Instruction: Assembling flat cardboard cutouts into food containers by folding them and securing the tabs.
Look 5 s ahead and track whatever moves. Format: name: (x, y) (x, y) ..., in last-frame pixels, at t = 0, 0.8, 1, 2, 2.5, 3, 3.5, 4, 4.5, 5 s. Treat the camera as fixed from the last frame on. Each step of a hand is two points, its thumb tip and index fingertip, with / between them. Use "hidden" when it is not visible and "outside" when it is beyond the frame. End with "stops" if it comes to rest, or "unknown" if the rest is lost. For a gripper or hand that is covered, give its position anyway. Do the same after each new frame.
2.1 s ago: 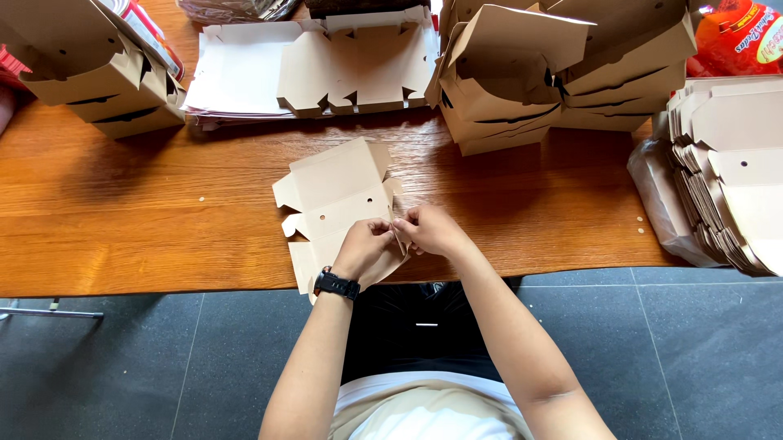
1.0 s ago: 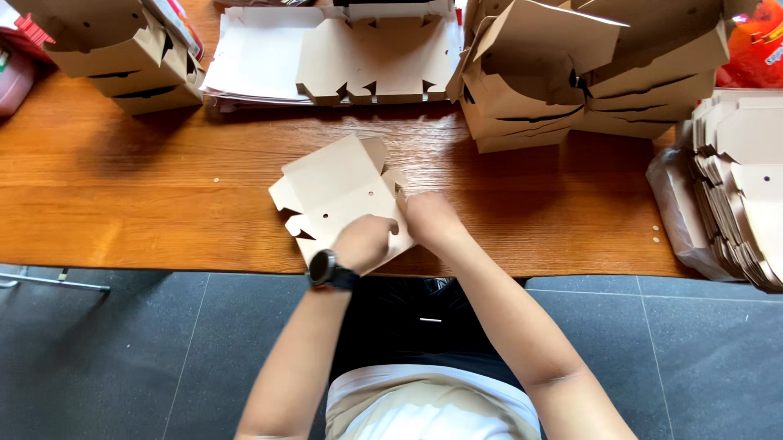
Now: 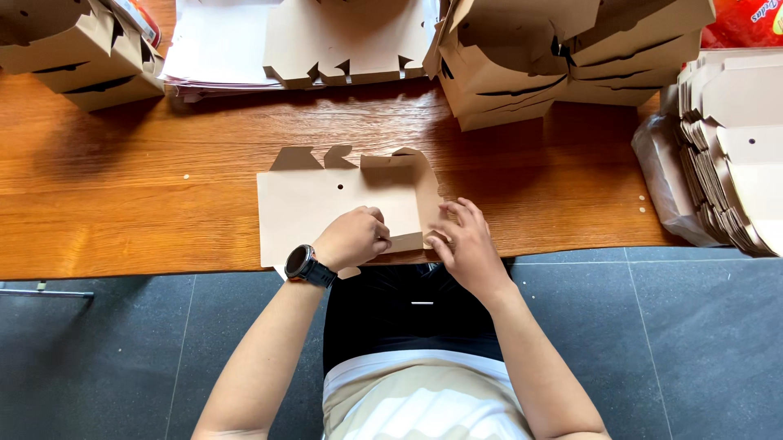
brown cardboard food box: (350, 209) (359, 208) (357, 208) (352, 215) (350, 216) (354, 226) (353, 228) (352, 229) stops
left hand: (385, 243)/(390, 242) (407, 241)/(412, 242) (406, 242)/(413, 246) (412, 224)/(414, 222) (409, 204)/(410, 204) (417, 204)/(426, 207) (425, 213)/(429, 206) (428, 211)/(434, 204) (423, 215)/(431, 211) (418, 202)/(419, 205)
right hand: (429, 237)/(432, 224) (426, 237)/(428, 234) (429, 236)/(431, 233) (443, 226)/(445, 225) (448, 195)/(451, 176) (431, 202)/(431, 213) (429, 199)/(427, 210) (435, 204)/(430, 220) (419, 203)/(424, 218) (414, 273)/(422, 272)

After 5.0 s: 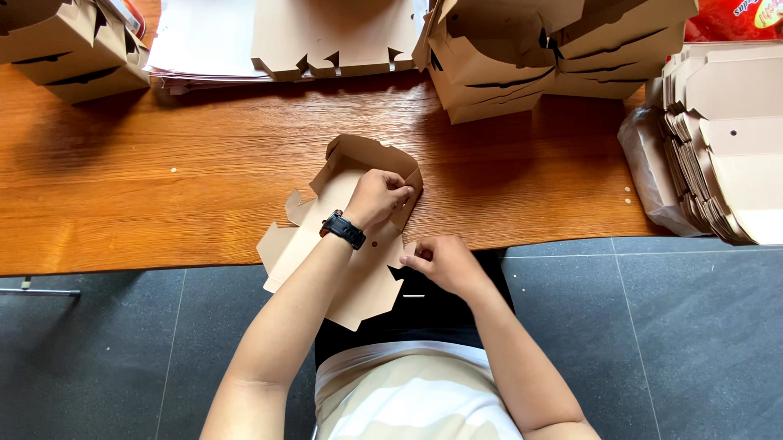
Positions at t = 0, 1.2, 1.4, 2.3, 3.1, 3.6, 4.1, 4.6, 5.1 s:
brown cardboard food box: (341, 225) (342, 233) (336, 222) (343, 241) (340, 222) (341, 219) (330, 214) (309, 168) (331, 183)
left hand: (409, 193)/(410, 196) (390, 213)/(380, 221) (393, 214)/(386, 220) (388, 219)/(384, 231) (404, 221)/(398, 218) (388, 181)/(386, 192) (298, 229)/(325, 231) (311, 224)/(316, 222) (364, 225)/(363, 225)
right hand: (405, 263)/(413, 262) (401, 225)/(400, 223) (395, 221)/(396, 222) (402, 225)/(406, 231) (404, 215)/(395, 223) (414, 216)/(403, 189) (392, 259)/(395, 246) (388, 255)/(386, 235) (394, 207)/(392, 211)

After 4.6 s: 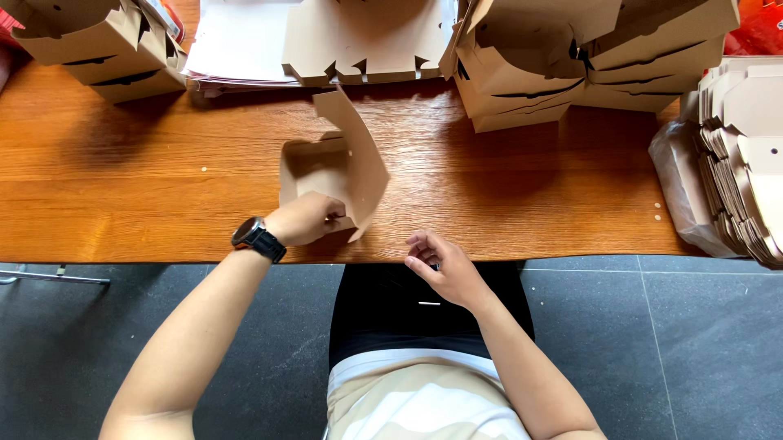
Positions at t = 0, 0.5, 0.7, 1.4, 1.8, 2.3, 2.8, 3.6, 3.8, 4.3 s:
brown cardboard food box: (334, 171) (354, 187) (355, 187) (335, 201) (339, 204) (337, 203) (340, 207) (337, 198) stops
left hand: (333, 226)/(338, 225) (385, 230)/(384, 230) (383, 231)/(383, 228) (383, 245)/(387, 232) (381, 242)/(389, 230) (383, 239)/(391, 228) (386, 234)/(391, 224) (385, 228)/(388, 223) (383, 225)/(385, 223) (379, 230)/(392, 209)
right hand: (408, 261)/(407, 241) (415, 214)/(414, 217) (404, 225)/(406, 235) (384, 232)/(384, 240) (382, 230)/(388, 237) (384, 229)/(388, 236) (401, 225)/(405, 243) (380, 231)/(393, 239) (383, 229)/(396, 234) (407, 202)/(398, 160)

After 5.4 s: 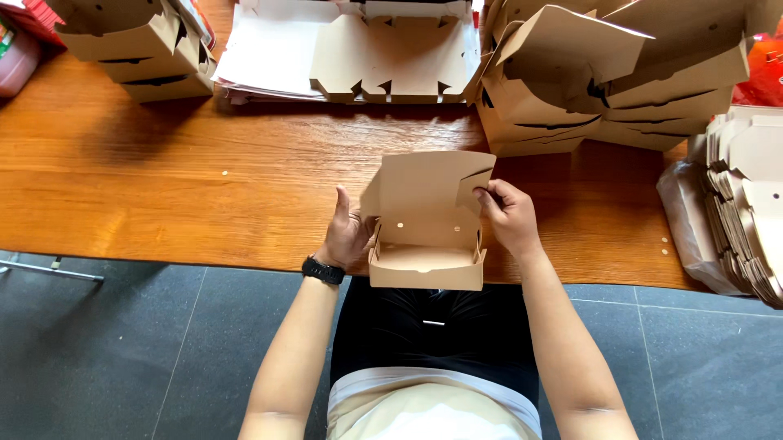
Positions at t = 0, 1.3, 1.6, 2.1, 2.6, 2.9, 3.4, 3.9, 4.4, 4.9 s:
brown cardboard food box: (427, 225) (440, 233) (444, 240) (448, 255) (447, 248) (433, 212) (354, 195) outside outside outside
left hand: (380, 198)/(403, 186) (391, 210)/(398, 181) (407, 197)/(411, 185) (410, 200)/(420, 190) (395, 200)/(406, 194) (404, 210)/(398, 197) (359, 245)/(361, 249) (67, 57)/(80, 37) (54, 18)/(82, 11) (86, 21)/outside
right hand: (475, 191)/(476, 200) (479, 199)/(472, 197) (480, 189)/(477, 171) (487, 199)/(475, 190) (490, 206)/(482, 204) (485, 183)/(479, 174) (425, 158)/(425, 127) (415, 202)/(409, 195) stops

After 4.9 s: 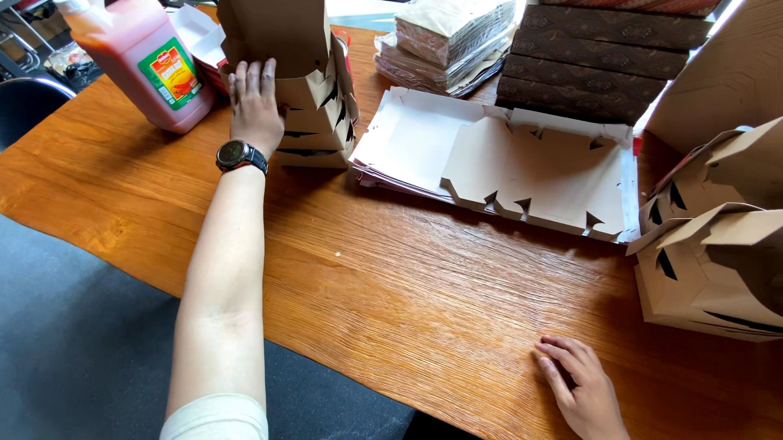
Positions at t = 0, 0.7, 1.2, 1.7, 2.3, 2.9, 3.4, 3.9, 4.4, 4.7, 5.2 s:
brown cardboard food box: (279, 51) (289, 70) stops
flat brown cardboard cutout: outside outside outside outside outside outside outside outside outside (645, 344) (497, 327)
left hand: (271, 108)/(272, 63) (517, 216)/(502, 222) outside outside outside outside outside outside outside outside/(524, 403) (436, 367)/(436, 349)
right hand: (543, 363)/(537, 348) (639, 402)/(631, 380) outside outside outside outside outside outside unknown

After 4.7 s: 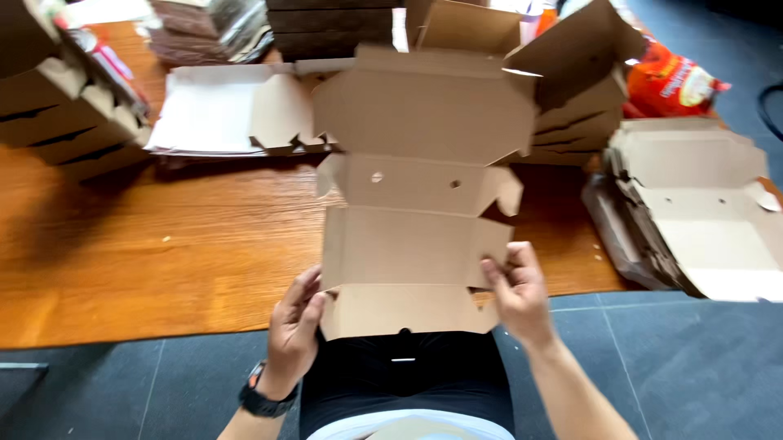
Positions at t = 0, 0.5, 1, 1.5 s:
flat brown cardboard cutout: (418, 202) (340, 245) (345, 248) (347, 245)
left hand: (320, 295)/(322, 266) (277, 286)/(280, 275) (404, 250)/(386, 255) (380, 255)/(382, 262)
right hand: (489, 260)/(504, 262) (396, 262)/(403, 258) (414, 261)/(407, 256) (405, 317)/(414, 320)

